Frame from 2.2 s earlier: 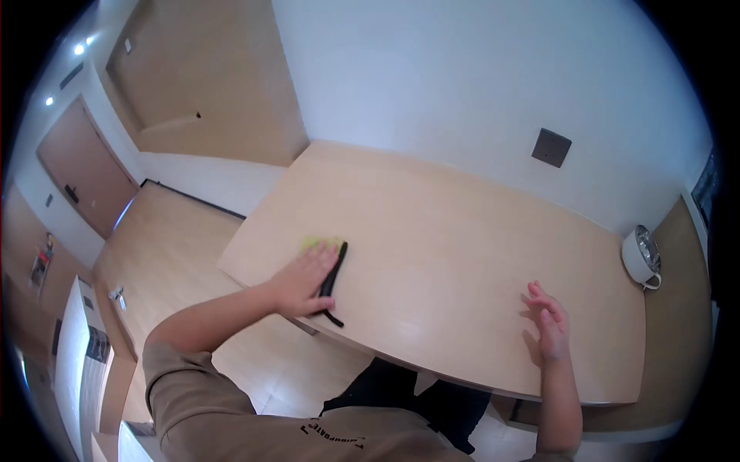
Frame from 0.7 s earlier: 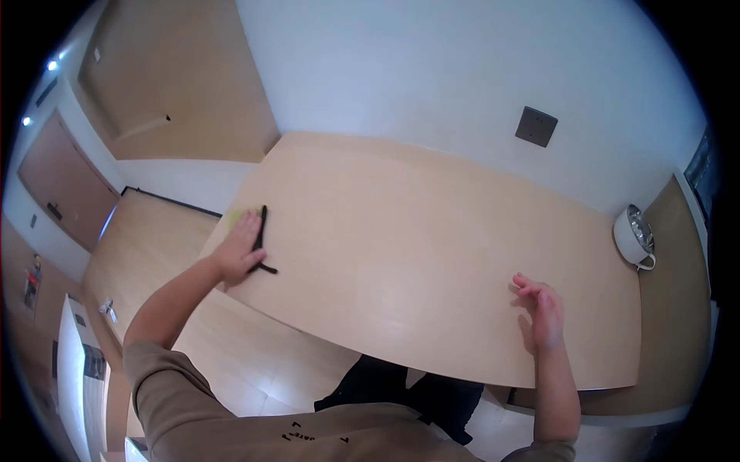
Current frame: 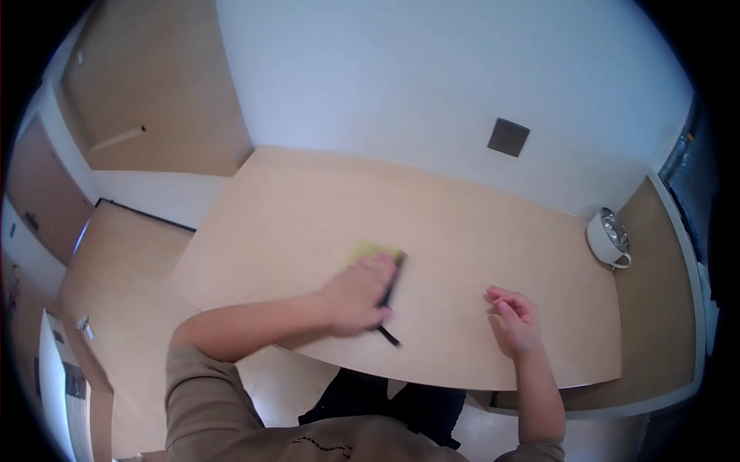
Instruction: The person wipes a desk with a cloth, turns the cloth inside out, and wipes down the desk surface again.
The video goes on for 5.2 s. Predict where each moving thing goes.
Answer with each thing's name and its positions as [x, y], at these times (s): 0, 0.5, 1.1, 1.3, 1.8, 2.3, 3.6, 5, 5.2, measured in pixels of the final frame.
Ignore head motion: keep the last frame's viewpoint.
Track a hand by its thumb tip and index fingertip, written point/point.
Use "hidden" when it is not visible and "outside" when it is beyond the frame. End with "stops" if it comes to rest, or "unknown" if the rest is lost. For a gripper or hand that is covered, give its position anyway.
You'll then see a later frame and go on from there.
green cloth with black trim: [379, 275] [203, 234] [377, 276] [442, 297] [454, 296] [565, 317] [536, 324] [551, 315] [609, 316]
left hand: [387, 310]/[388, 263] [215, 235]/[197, 217] [405, 316]/[393, 263] [469, 327]/[461, 284] [393, 262]/[387, 244] [399, 266]/[392, 245] [390, 261]/[390, 241] stops
right hand: [498, 304]/[493, 296] [494, 308]/[491, 305] [491, 307]/[489, 305] [489, 304]/[487, 299] [406, 304]/[436, 267] [533, 313]/[555, 294] [508, 340]/[522, 310] [529, 331]/[539, 302] [599, 316]/[603, 299]

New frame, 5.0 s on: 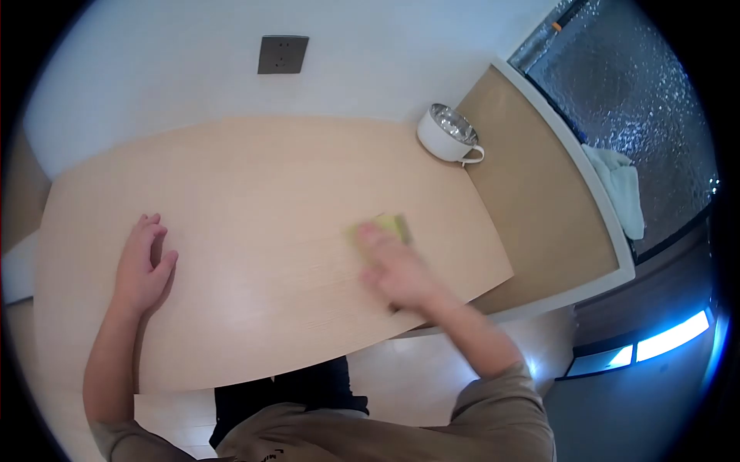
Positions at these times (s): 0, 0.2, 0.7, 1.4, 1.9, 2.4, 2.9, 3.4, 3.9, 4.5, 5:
green cloth with black trim: [386, 243] [474, 217] [456, 224] [470, 225] [460, 224] [316, 266] [479, 214] [324, 248] [461, 221] [290, 260] [424, 216]
left hand: [166, 256]/[159, 233] [169, 254]/[161, 233] [167, 253]/[160, 231] [167, 253]/[161, 230] [170, 252]/[161, 230] [171, 253]/[160, 231] [169, 254]/[160, 231] [165, 248]/[157, 236] [151, 241]/[152, 244] [164, 242]/[163, 248] [155, 244]/[154, 251]
right hand: [364, 270]/[365, 231] [460, 220]/[460, 200] [433, 227]/[441, 202] [456, 228]/[461, 206] [439, 224]/[446, 201] [298, 316]/[288, 261] [466, 209]/[470, 195] [287, 276]/[300, 231] [442, 212]/[453, 198] [253, 293]/[262, 239] [403, 220]/[411, 195]

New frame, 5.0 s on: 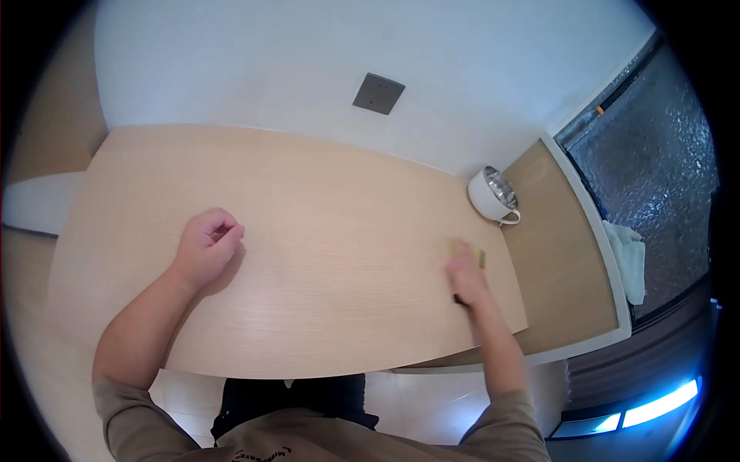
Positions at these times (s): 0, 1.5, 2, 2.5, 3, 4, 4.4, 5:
green cloth with black trim: [467, 263] [485, 278] [297, 276] [295, 278] [287, 276] [147, 286] [55, 245] [123, 245]
left hand: [239, 231]/[235, 237] [240, 246]/[234, 250] [241, 243]/[235, 247] [299, 308]/[293, 262] [314, 323]/[289, 256] [178, 327]/[140, 261] [71, 226]/[43, 244] [146, 261]/[115, 225]
right hand: [450, 264]/[459, 244] [461, 275]/[475, 254] [248, 294]/[274, 246] [391, 214]/[372, 217] [401, 224]/[380, 234] [397, 222]/[378, 238] [393, 220]/[376, 238] [398, 223]/[378, 244]

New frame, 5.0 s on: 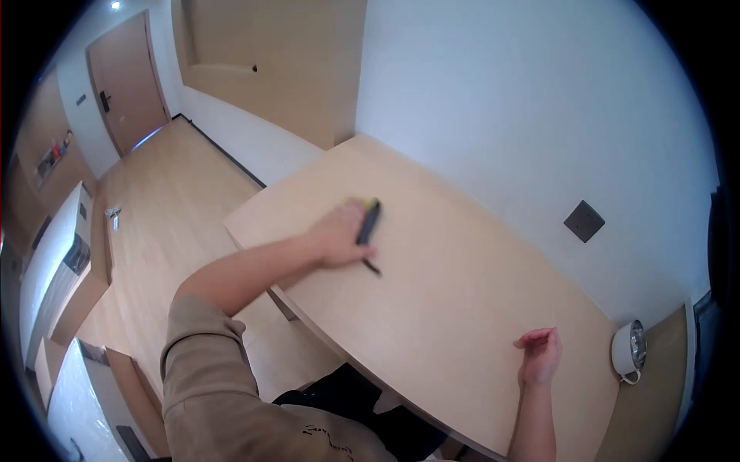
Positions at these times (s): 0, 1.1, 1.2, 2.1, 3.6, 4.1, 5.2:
green cloth with black trim: [362, 225] [317, 170] [317, 169] [311, 172] [558, 334] [590, 377] [556, 355]
left hand: [375, 247]/[362, 208] [345, 180]/[315, 162] [346, 182]/[314, 161] [341, 182]/[304, 170] [461, 245]/[475, 249] [472, 257]/[476, 266] [469, 266]/[472, 276]
right hand: [555, 330]/[535, 338] [550, 328]/[535, 335] [546, 327]/[531, 335] [543, 331]/[528, 339] [542, 336]/[562, 322] [581, 373]/[598, 364] [538, 364]/[563, 345]

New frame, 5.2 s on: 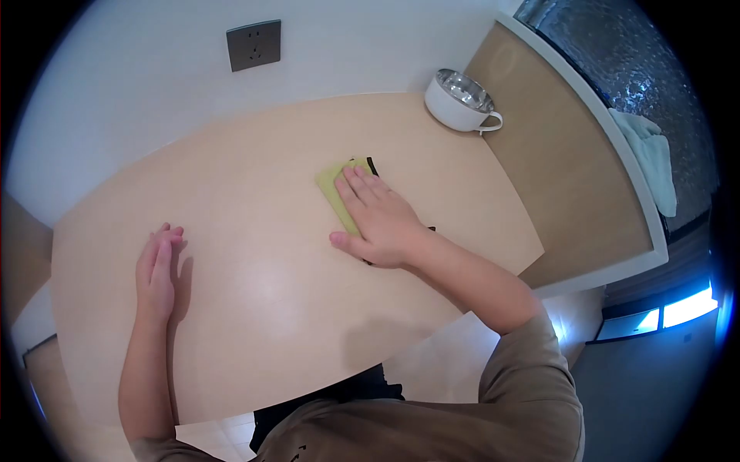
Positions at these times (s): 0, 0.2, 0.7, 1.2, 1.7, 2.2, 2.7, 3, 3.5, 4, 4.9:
green cloth with black trim: [351, 199] [411, 158] [287, 176] [399, 131] [229, 201] [233, 194] [67, 282] [83, 272] [70, 276] [99, 255] [85, 240]
left hand: [162, 241]/[179, 238] [170, 243]/[180, 240] [185, 248]/[182, 242] [187, 252]/[182, 247] [181, 248]/[178, 241] [283, 192]/[238, 173] [79, 271]/[66, 282] [105, 270]/[84, 266] [84, 274]/[62, 269] [129, 257]/[94, 242] [108, 242]/[84, 233]
right hand: [337, 232]/[350, 179] [389, 161]/[409, 140] [263, 208]/[281, 160] [371, 132]/[395, 118] [202, 204]/[221, 173] [320, 147]/[303, 156] [331, 145]/[307, 157] [320, 146]/[299, 162] [335, 145]/[312, 166] [313, 149]/[296, 169] [311, 150]/[297, 169]

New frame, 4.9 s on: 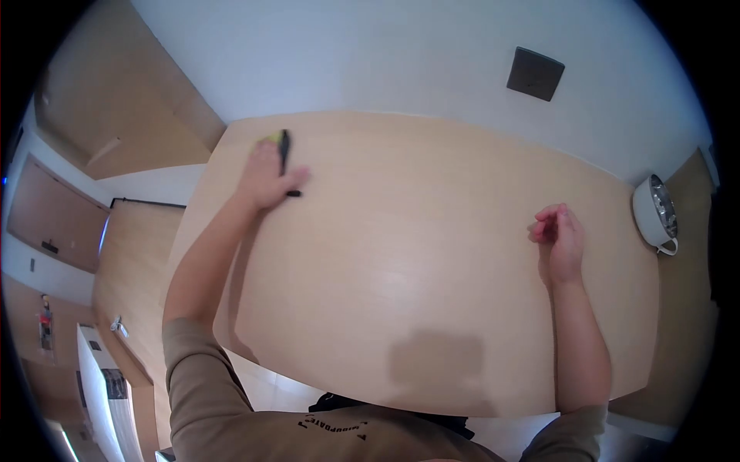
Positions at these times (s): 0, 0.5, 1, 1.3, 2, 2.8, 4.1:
green cloth with black trim: [275, 154] [379, 168] [228, 155] [386, 158] [210, 162] [447, 154] [504, 152]
left hand: [306, 170]/[275, 146] [383, 206]/[380, 147] [249, 159]/[230, 157] [416, 195]/[390, 141] [227, 152]/[207, 161] [462, 197]/[446, 138] [525, 199]/[505, 140]
right hand: [560, 209]/[543, 219] [570, 207]/[552, 217] [554, 204]/[540, 218] [555, 204]/[540, 217] [573, 209]/[549, 219] [588, 211]/[562, 220] [586, 207]/[561, 220]

